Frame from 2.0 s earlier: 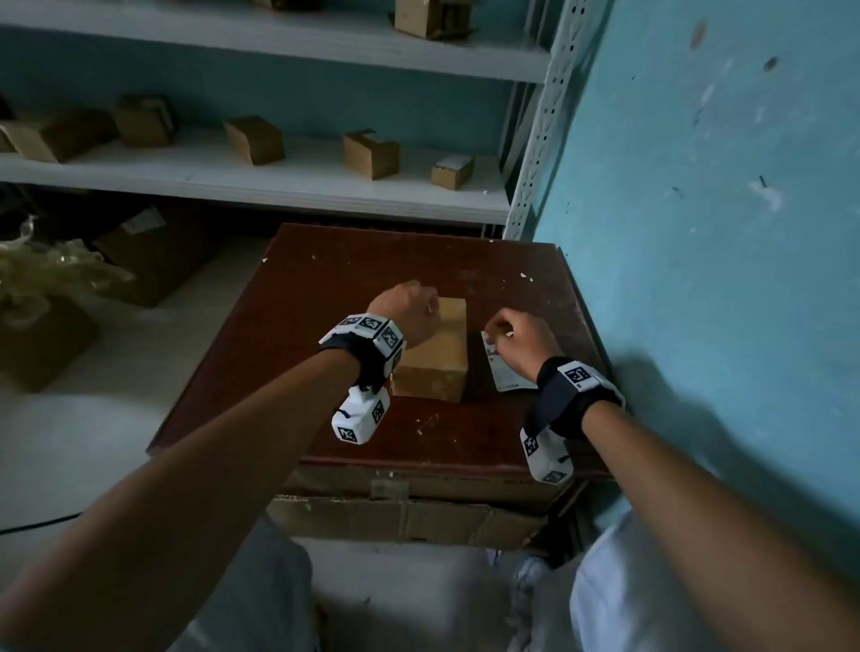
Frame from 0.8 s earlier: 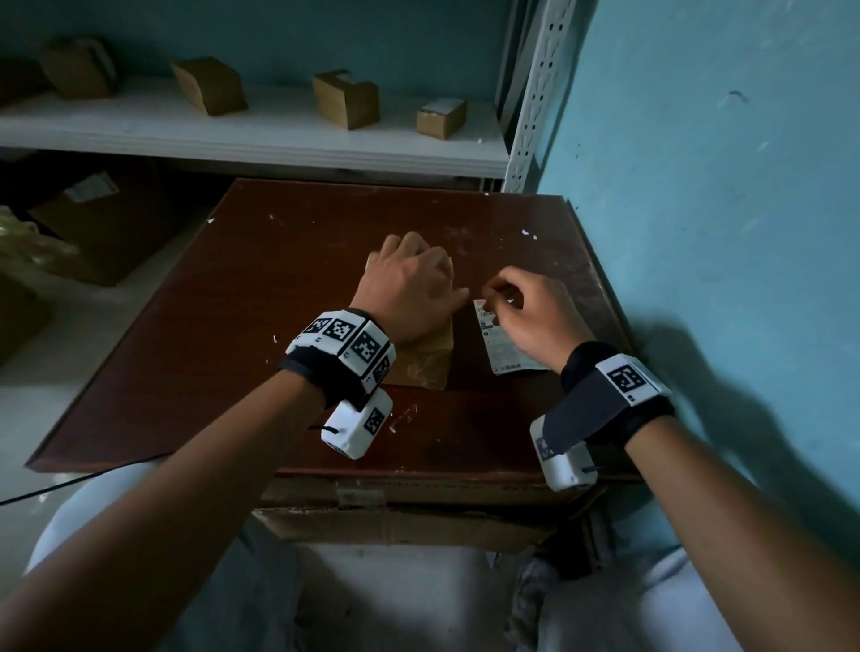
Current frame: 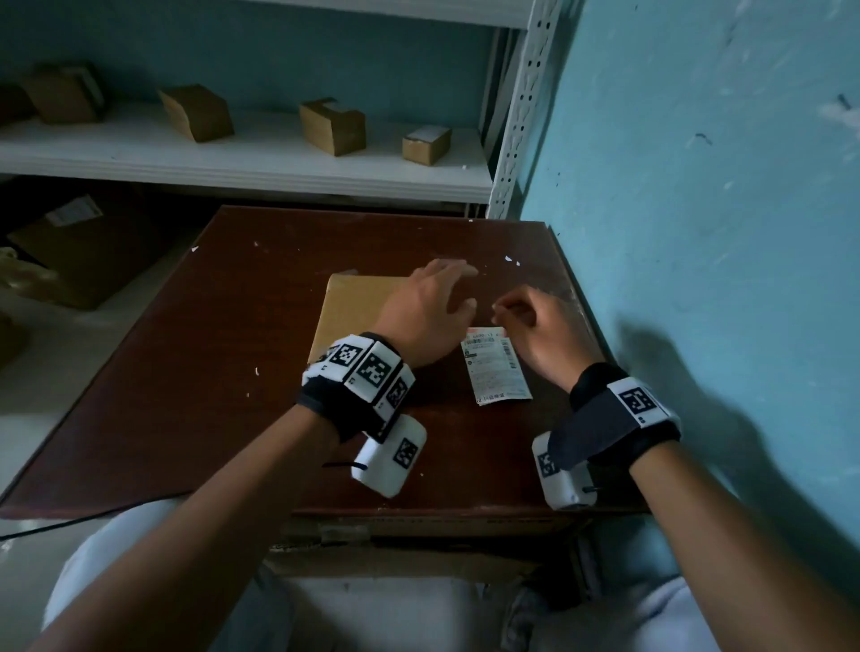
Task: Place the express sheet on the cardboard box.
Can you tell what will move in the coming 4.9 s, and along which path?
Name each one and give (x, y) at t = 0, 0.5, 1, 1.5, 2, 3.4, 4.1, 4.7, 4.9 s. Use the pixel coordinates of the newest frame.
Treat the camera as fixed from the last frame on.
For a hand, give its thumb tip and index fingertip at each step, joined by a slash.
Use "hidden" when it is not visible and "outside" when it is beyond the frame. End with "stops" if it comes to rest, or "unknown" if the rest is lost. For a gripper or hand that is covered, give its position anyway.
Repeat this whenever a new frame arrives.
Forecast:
white printed express sheet: (494, 364) (494, 364) (494, 364) (488, 368) (489, 370) (510, 315) (453, 281) (405, 279) (392, 280)
left hand: (474, 297)/(474, 265) (487, 346)/(490, 310) (469, 355)/(473, 340) (489, 369)/(479, 337) (488, 386)/(483, 337) (485, 326)/(490, 298) (428, 293)/(426, 256) (376, 290)/(373, 256) (363, 290)/(360, 257)
right hand: (496, 308)/(494, 313) (529, 331)/(527, 326) (519, 334)/(512, 336) (511, 338)/(507, 329) (509, 358)/(503, 334) (529, 324)/(523, 301) (466, 295)/(468, 269) (418, 295)/(417, 270) (405, 298)/(405, 271)

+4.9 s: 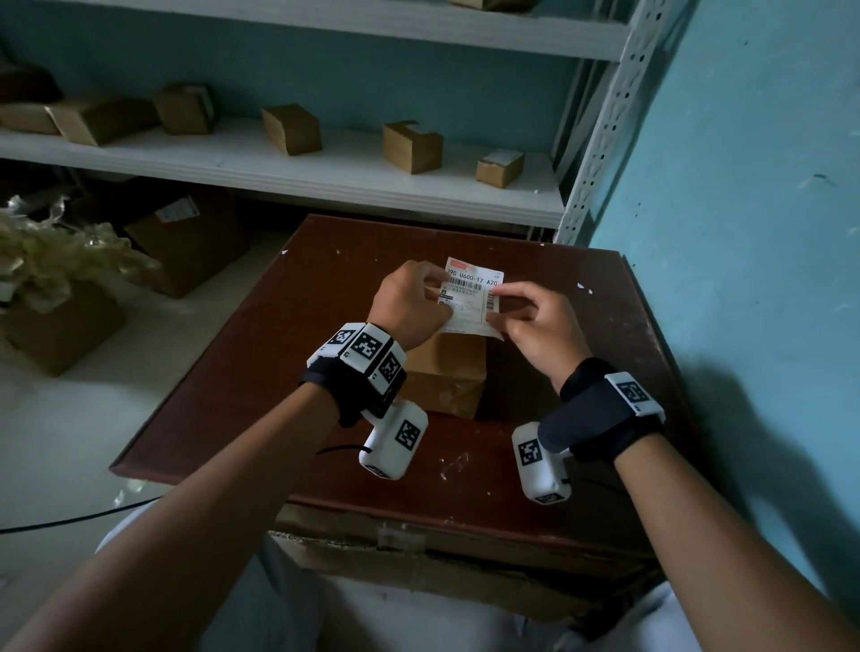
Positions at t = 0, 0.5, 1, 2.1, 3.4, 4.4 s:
white printed express sheet: (470, 297) (453, 308) (450, 316) (488, 328) (501, 347) (499, 345)
left hand: (449, 305)/(448, 273) (434, 317)/(432, 286) (432, 320)/(430, 287) (474, 336)/(465, 302) (488, 356)/(480, 318) (470, 306)/(479, 297)
right hand: (488, 316)/(489, 290) (470, 327)/(473, 298) (468, 330)/(474, 302) (505, 342)/(507, 313) (514, 361)/(523, 320) (532, 311)/(531, 304)

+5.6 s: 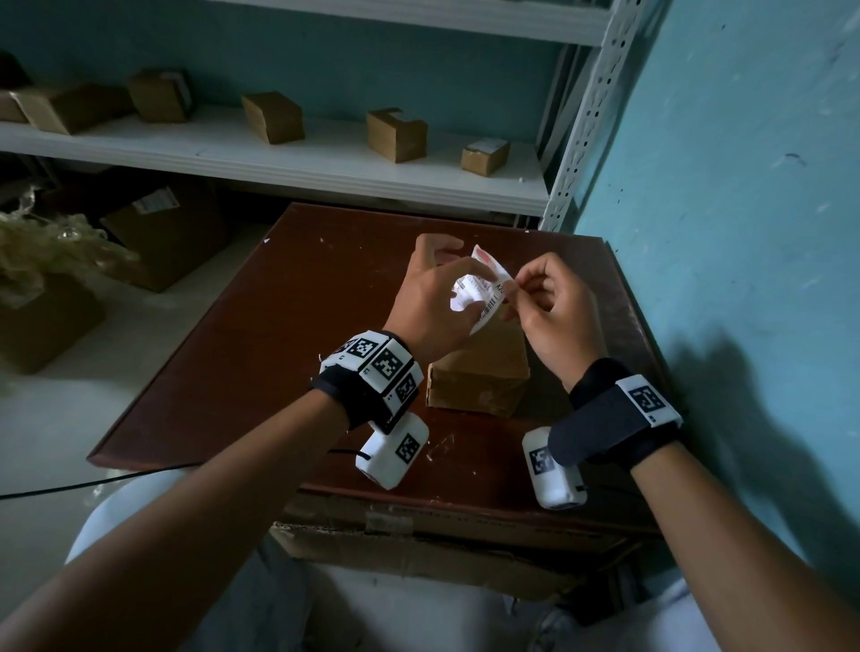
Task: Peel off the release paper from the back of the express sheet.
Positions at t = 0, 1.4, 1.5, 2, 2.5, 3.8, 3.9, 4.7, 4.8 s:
white printed express sheet: (482, 288) (495, 288) (495, 287) (495, 289) (497, 288) (497, 284) stops
left hand: (480, 309)/(488, 278) (489, 296)/(491, 291) (487, 294)/(490, 293) (489, 300)/(490, 295) (487, 298)/(487, 296) stops
right hand: (509, 288)/(516, 285) (507, 291)/(497, 295) (506, 293)/(496, 295) (503, 295)/(493, 299) (501, 295)/(492, 298) (499, 299)/(491, 307) stops

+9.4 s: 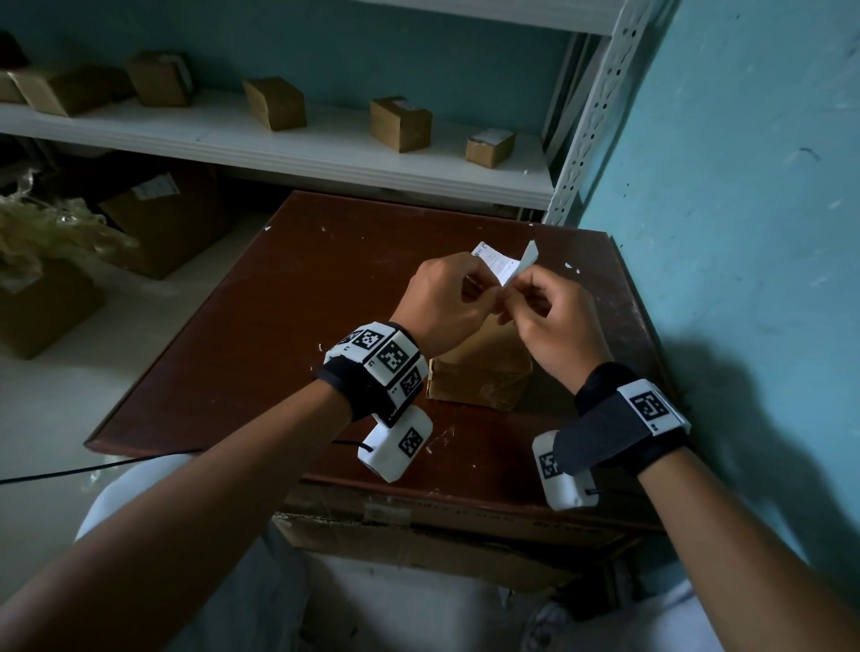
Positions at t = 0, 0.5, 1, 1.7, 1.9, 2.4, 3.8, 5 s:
white printed express sheet: (507, 268) (509, 266) (512, 266) (510, 264) (514, 263) (515, 264) (520, 295) (519, 298)
left hand: (498, 289)/(494, 290) (493, 283)/(496, 287) (493, 283)/(496, 286) (499, 280)/(495, 279) (499, 278)/(496, 278) (492, 273)/(489, 264) (499, 275)/(500, 265) (496, 271)/(498, 262)
right hand: (505, 291)/(500, 299) (506, 288)/(499, 294) (505, 287)/(499, 297) (502, 293)/(492, 298) (500, 293)/(492, 299) (521, 266)/(551, 246) (511, 267)/(535, 254) (514, 265)/(532, 257)

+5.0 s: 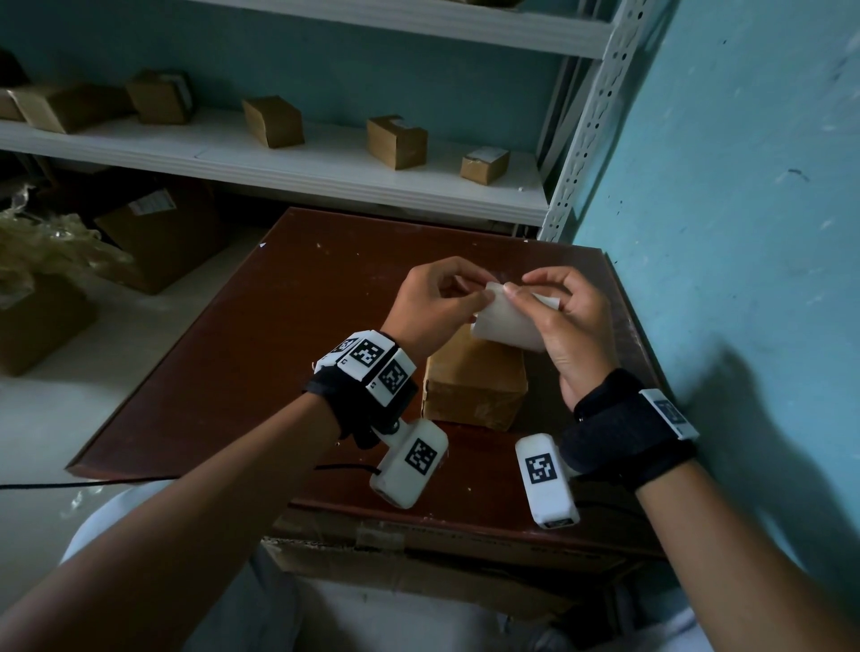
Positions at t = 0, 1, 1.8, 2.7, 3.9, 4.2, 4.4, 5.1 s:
right hand: (508, 284)/(526, 277) (505, 292)/(524, 272) (507, 292)/(525, 273) (507, 294)/(523, 273) (513, 286)/(516, 291) stops

